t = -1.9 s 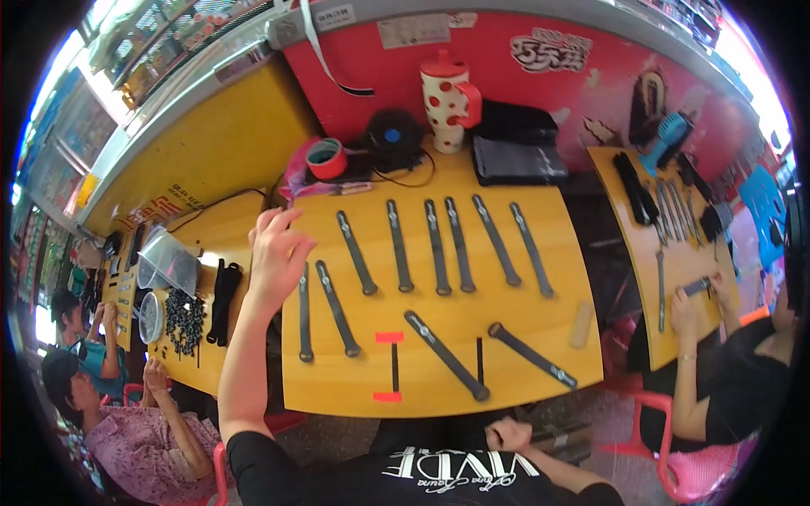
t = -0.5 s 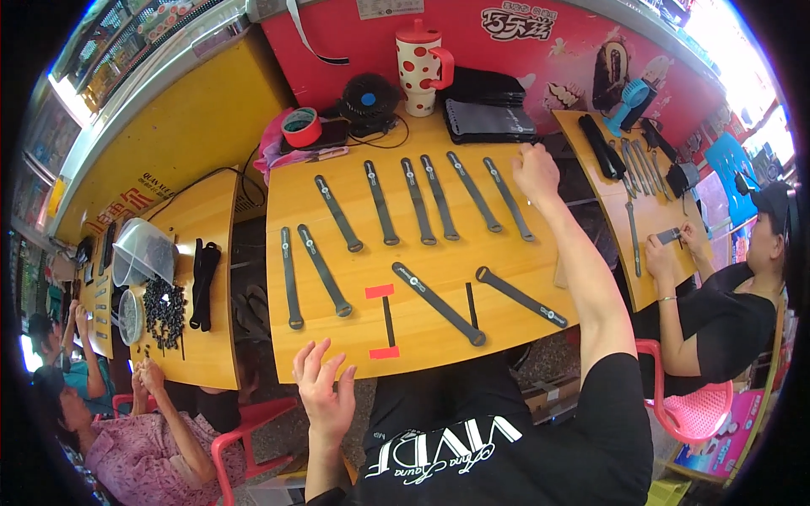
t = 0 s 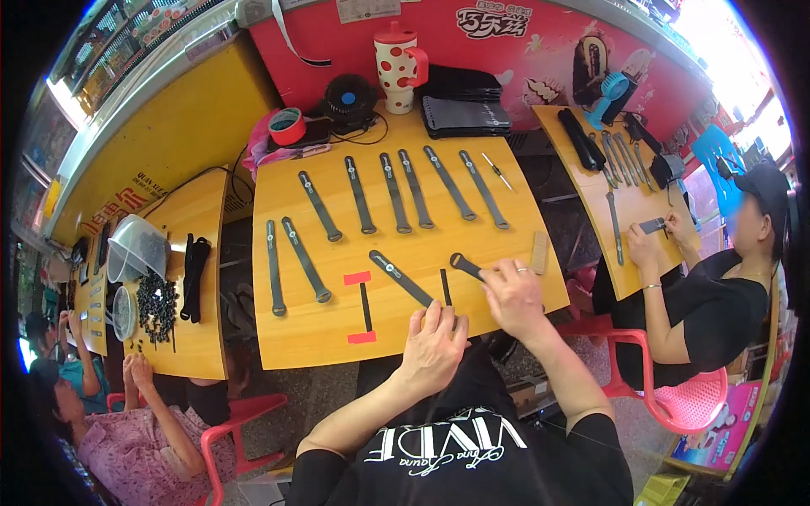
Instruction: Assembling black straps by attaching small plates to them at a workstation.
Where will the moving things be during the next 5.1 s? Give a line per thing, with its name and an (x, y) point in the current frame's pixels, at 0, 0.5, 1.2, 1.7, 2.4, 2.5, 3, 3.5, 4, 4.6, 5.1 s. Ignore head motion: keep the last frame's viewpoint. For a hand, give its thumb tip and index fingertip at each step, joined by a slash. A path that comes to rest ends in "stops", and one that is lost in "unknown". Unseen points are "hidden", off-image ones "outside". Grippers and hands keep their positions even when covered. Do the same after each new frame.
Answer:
black strap with white logo: (411, 287) (414, 289) (434, 330) (442, 326) (406, 289) stops
black strap with white logo: (481, 273) (489, 269) (503, 285) stops
left hand: (465, 343)/(465, 319) (451, 334)/(452, 322) (388, 387)/(405, 378) (396, 358)/(396, 344) (356, 296)/(357, 293) stops
right hand: (486, 289)/(484, 276) (477, 285)/(479, 269) (460, 282)/(448, 280) (483, 300)/(480, 293) (465, 281)/(462, 272) stops

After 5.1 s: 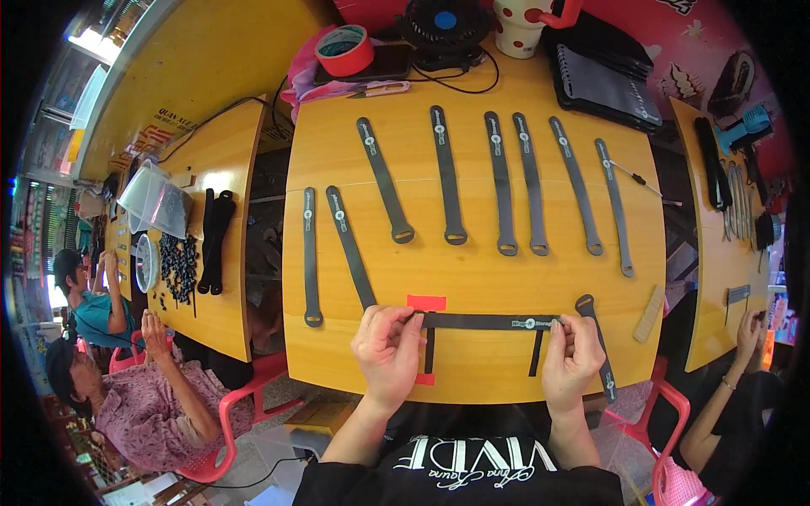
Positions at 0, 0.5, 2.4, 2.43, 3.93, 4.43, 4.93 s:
black strap with white logo: (600, 344) (600, 344) (600, 344) (600, 344) (589, 333) (503, 391) (486, 340)
left hand: (416, 317)/(411, 314) (416, 315)/(412, 313) (441, 340)/(439, 315) (451, 351)/(450, 321) (575, 282)/(569, 271) (422, 363)/(421, 358) (410, 333)/(406, 320)
right hand: (559, 322)/(562, 321) (558, 326)/(564, 321) (514, 336)/(516, 317) (495, 342)/(496, 320) (608, 379)/(604, 375) (583, 395)/(584, 398) (563, 336)/(566, 340)

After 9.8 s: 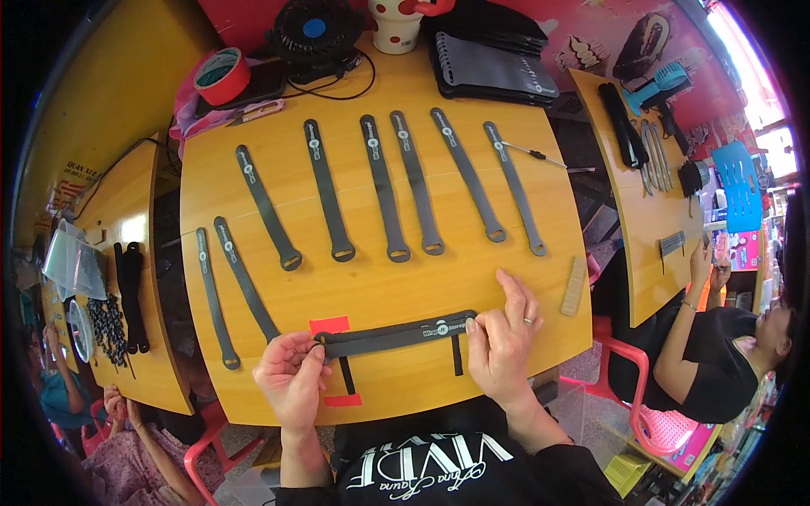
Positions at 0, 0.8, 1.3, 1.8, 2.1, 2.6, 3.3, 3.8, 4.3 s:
black strap with white logo: (396, 339) (397, 338) (397, 337) (407, 365) (412, 352) (413, 375) (414, 408) (396, 391) (395, 360)
left hand: (317, 347)/(309, 335) (317, 347)/(310, 337) (337, 367)/(331, 368) (431, 400)/(434, 404) (368, 362)/(354, 337) (388, 373)/(366, 341) (393, 409)/(402, 392) (376, 388)/(382, 365) (329, 372)/(336, 371)
right hand: (473, 326)/(482, 331) (458, 337)/(484, 335) (457, 334)/(478, 316) (405, 388)/(411, 370) (430, 359)/(428, 356) (653, 404)/(662, 406) (500, 398)/(491, 389) (478, 384)/(474, 386) (484, 347)/(479, 351)

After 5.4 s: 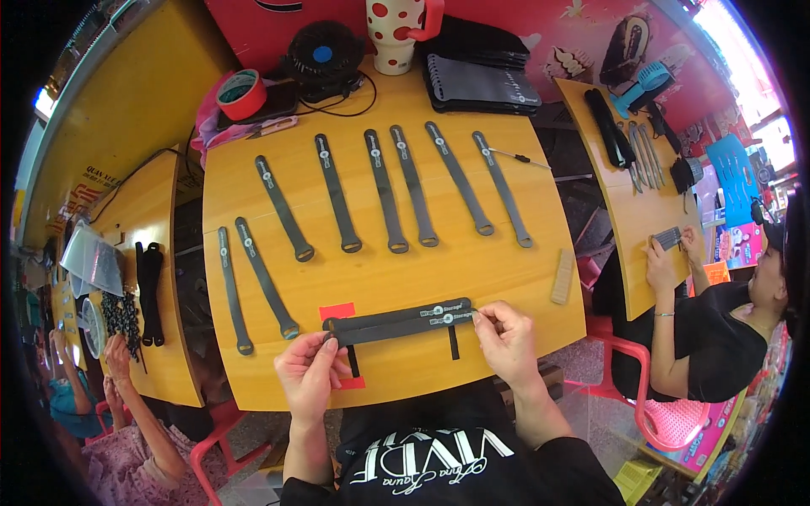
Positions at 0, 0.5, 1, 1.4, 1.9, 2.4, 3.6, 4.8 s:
black strap with white logo: (401, 329) (399, 329) (400, 330) (400, 329) (403, 334) (442, 350) (454, 410) (402, 330)
left hand: (331, 342)/(335, 336) (328, 341)/(333, 337) (327, 340)/(331, 336) (326, 340)/(329, 335) (327, 343)/(331, 339) (381, 373)/(383, 371) (413, 425)/(419, 422) (326, 342)/(331, 337)
right hand: (477, 315)/(478, 321) (474, 318)/(476, 321) (476, 319)/(478, 321) (476, 318)/(478, 321) (478, 327)/(478, 330) (514, 327)/(516, 331) (519, 360)/(500, 349) (478, 315)/(485, 311)

